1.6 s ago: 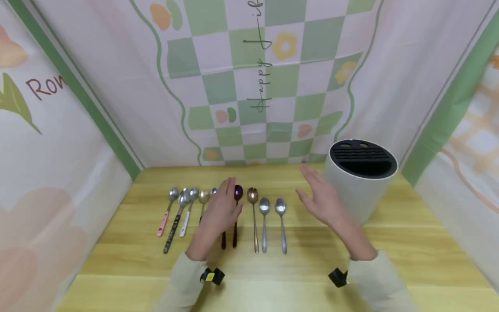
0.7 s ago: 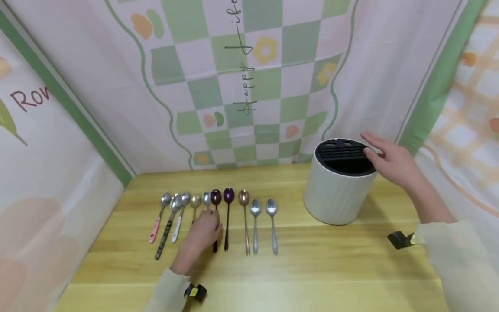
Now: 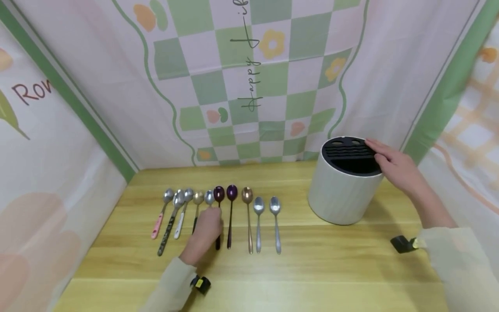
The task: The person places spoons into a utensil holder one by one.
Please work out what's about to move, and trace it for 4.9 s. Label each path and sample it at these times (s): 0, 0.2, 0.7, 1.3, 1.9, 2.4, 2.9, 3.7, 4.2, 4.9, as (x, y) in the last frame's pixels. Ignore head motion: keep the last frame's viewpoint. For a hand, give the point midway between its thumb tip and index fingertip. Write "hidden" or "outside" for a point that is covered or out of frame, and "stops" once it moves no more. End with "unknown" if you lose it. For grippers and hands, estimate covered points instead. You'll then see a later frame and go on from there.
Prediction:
dark red long-handled spoon: (219, 214) (219, 214) (220, 214) (220, 213) (222, 205) (228, 198) (236, 190) (257, 177) (272, 169) (295, 157)
left hand: (228, 221) (227, 221) (230, 222) (229, 221) (234, 213) (241, 206) (250, 198) (272, 186) (288, 179) (310, 167)

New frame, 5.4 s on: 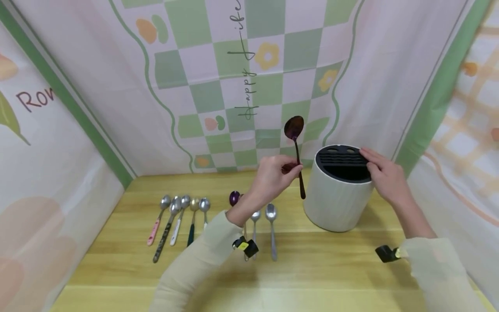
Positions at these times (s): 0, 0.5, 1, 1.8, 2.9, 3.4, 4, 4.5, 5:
dark red long-handled spoon: (298, 156) (311, 146) (327, 139) (342, 135) (357, 145) (361, 151) (361, 153) (364, 154) (364, 160)
left hand: (313, 168) (327, 158) (338, 151) (360, 144) (372, 157) (374, 163) (373, 165) (377, 166) (379, 164)

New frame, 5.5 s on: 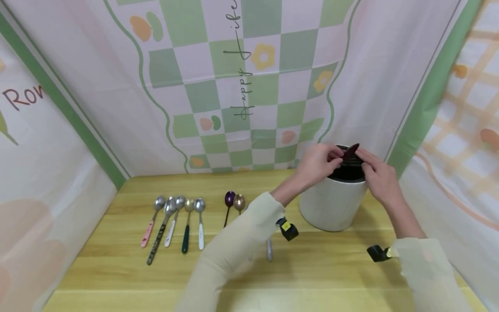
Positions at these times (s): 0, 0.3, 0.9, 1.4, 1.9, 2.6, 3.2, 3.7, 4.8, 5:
dark red long-handled spoon: (350, 154) (336, 172) stops
purple long-handled spoon: (226, 219) (226, 219) (226, 219) (226, 219) (226, 219) (226, 219) (226, 219) (216, 223) (211, 216) (213, 216)
left hand: (353, 158) (323, 162) (289, 179) (271, 190) (258, 199) (246, 209) (236, 221) (234, 222) (243, 210) (246, 207)

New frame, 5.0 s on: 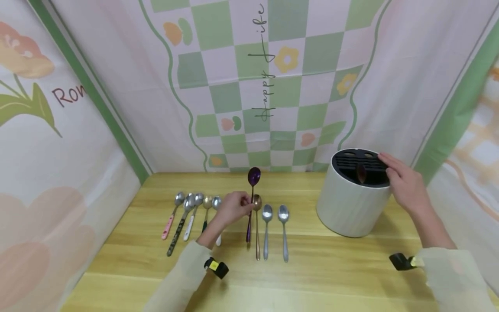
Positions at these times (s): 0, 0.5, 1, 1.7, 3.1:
purple long-handled spoon: (252, 203) (261, 196) (270, 189) (279, 184) (325, 155)
left hand: (264, 207) (274, 201) (282, 195) (294, 188) (334, 161)

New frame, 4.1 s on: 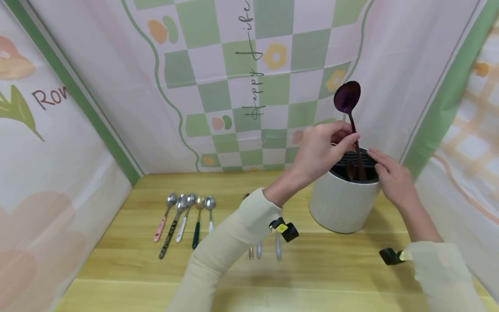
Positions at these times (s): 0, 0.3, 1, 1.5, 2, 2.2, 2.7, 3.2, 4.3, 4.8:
purple long-handled spoon: (354, 132) (363, 129) (370, 136) (363, 143) (362, 146) (362, 148) (363, 154) (354, 153) stops
left hand: (369, 137) (377, 132) (381, 138) (375, 148) (376, 151) (373, 152) (373, 152) (362, 147) (314, 171) (294, 185)

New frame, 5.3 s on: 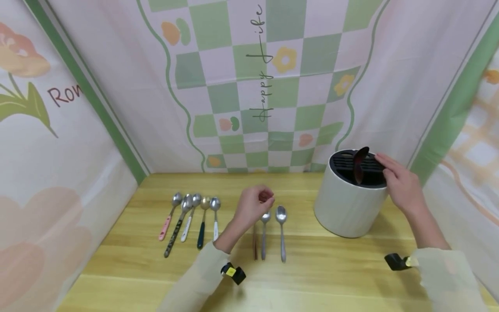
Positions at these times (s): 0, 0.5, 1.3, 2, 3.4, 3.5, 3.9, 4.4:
rose gold long-handled spoon: (255, 231) (255, 231) (255, 231) (255, 225) (253, 218) (253, 217) (255, 213) (259, 209)
left hand: (284, 198) (273, 206) (265, 228) (263, 228) (265, 217) (266, 216) (268, 213) (271, 209)

